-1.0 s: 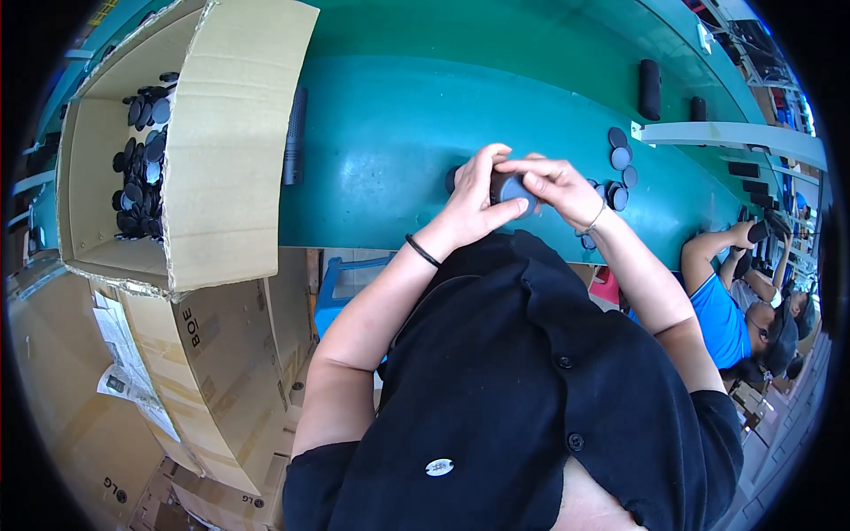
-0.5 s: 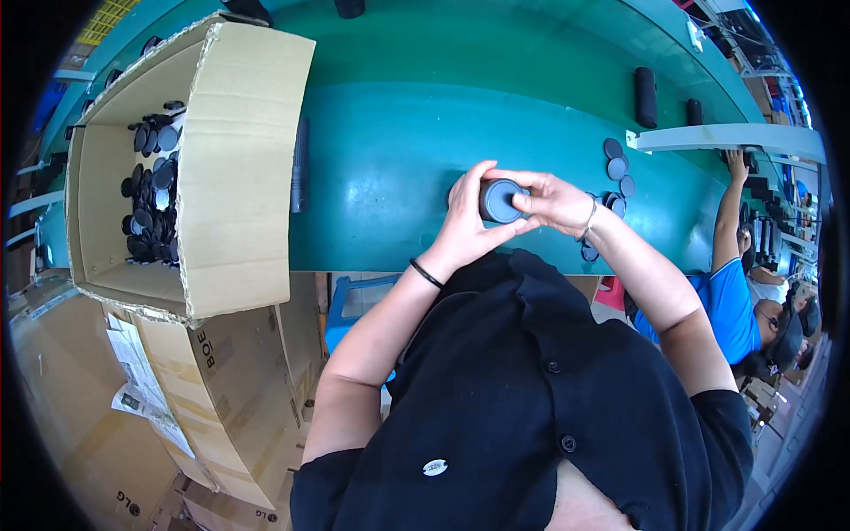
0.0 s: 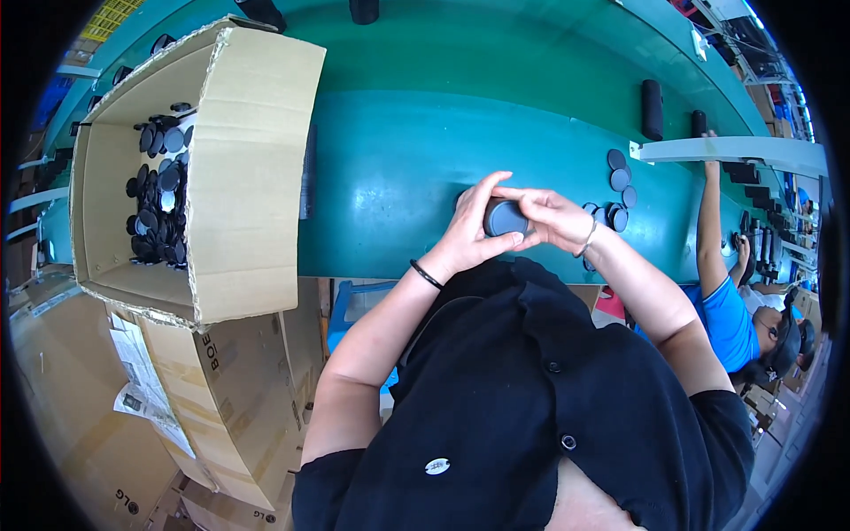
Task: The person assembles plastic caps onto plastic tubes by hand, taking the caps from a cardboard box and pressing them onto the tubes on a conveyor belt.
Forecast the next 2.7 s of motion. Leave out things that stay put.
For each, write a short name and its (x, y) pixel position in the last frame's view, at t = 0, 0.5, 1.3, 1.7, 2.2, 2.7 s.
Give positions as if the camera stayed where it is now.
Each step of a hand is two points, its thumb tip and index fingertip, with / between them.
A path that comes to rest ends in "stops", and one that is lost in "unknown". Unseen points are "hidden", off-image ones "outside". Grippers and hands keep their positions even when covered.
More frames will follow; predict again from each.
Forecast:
black plastic tube: (491, 215) (514, 153) (477, 90) (477, 187) (471, 190) (484, 198)
round black plastic cap: (507, 219) (542, 158) hidden hidden hidden hidden
round black plastic cap: (616, 159) (616, 159) (616, 159) (616, 159) (606, 165) (588, 182)
left hand: (518, 240)/(501, 178) (531, 173)/(521, 108) (469, 74)/(465, 46) (488, 174)/(473, 147) (479, 177)/(465, 151) (505, 217)/(491, 172)
right hand: (513, 208)/(491, 199) (542, 158)/(524, 136) (519, 141)/(511, 85) (488, 226)/(496, 186) (600, 179)/(609, 156) (602, 186)/(577, 157)

